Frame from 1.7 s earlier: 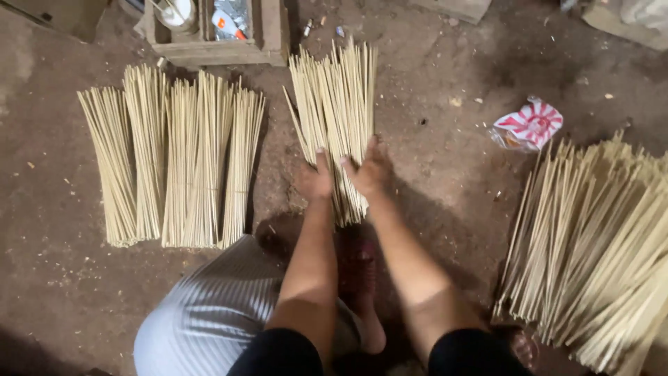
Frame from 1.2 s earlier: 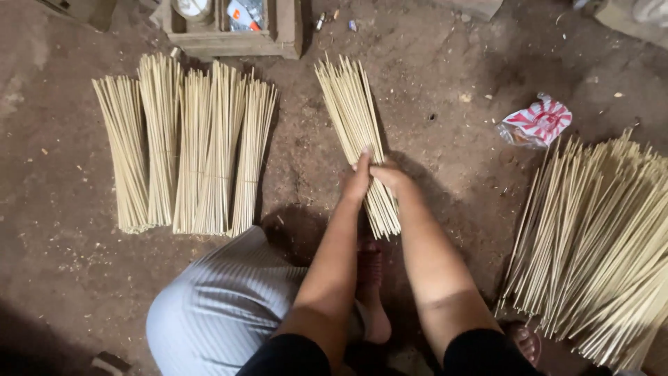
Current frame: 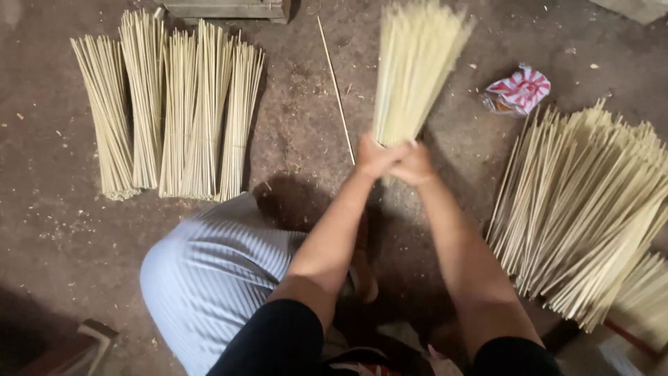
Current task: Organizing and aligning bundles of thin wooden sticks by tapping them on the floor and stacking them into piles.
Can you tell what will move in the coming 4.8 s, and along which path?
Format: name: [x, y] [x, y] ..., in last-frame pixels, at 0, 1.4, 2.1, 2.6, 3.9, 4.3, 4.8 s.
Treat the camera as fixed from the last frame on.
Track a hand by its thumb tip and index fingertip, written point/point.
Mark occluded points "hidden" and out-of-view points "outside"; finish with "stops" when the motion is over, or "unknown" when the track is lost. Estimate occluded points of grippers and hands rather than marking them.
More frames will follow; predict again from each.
bundle of thin wooden sticks: [410, 94] [452, 155] [238, 314] [256, 300] [272, 247] [309, 302] [427, 311]
left hand: [412, 144]/[393, 125] [454, 186]/[448, 114] [262, 318]/[262, 267] [248, 303]/[262, 255] [255, 311]/[238, 252] [295, 351]/[276, 275] [476, 370]/[477, 298]
right hand: [371, 158]/[380, 138] [399, 160]/[425, 127] [338, 275]/[330, 236] [315, 295]/[292, 252] [398, 207]/[398, 196] [462, 353]/[431, 199] [490, 256]/[498, 216]

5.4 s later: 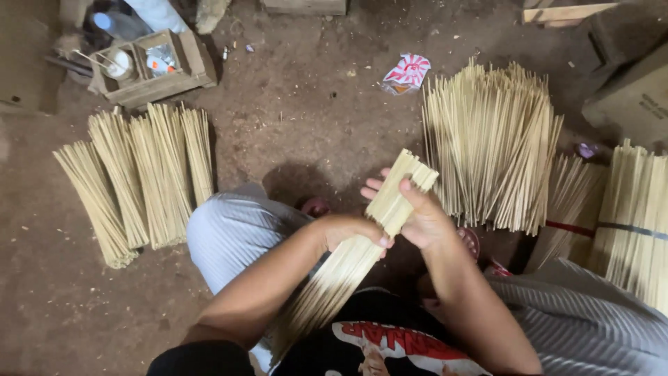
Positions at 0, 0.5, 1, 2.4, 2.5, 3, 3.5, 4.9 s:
bundle of thin wooden sticks: [360, 249] [374, 294] [312, 233] [346, 223] [348, 221] [300, 210] [270, 279] [66, 258]
thin rubber band: hidden [412, 231] hidden [354, 188] [354, 190] [328, 213] [298, 239] hidden
left hand: [388, 246]/[391, 241] [396, 315]/[411, 285] [318, 220]/[324, 204] [332, 305]/[329, 275] [334, 303]/[332, 272] [272, 297]/[295, 272] [158, 281]/[219, 258] [367, 225]/[369, 228]
right hand: [402, 177]/[382, 170] [381, 218]/[359, 194] [345, 256]/[329, 235] [357, 178]/[350, 172] [359, 176]/[344, 171] [329, 201]/[348, 129] [332, 235]/[319, 209] [499, 155]/[507, 157]

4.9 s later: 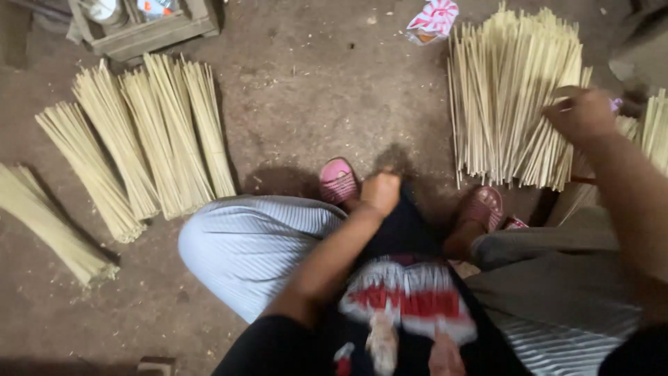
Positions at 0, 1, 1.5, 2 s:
bundle of thin wooden sticks: hidden [558, 114] [622, 110] [445, 55]
left hand: [393, 187]/[395, 191] [452, 127]/[441, 124] [514, 119]/[483, 105] [469, 87]/[457, 77]
right hand: [539, 109]/[547, 111] [523, 143]/[545, 154] [577, 146]/[599, 147] [477, 106]/[457, 116]

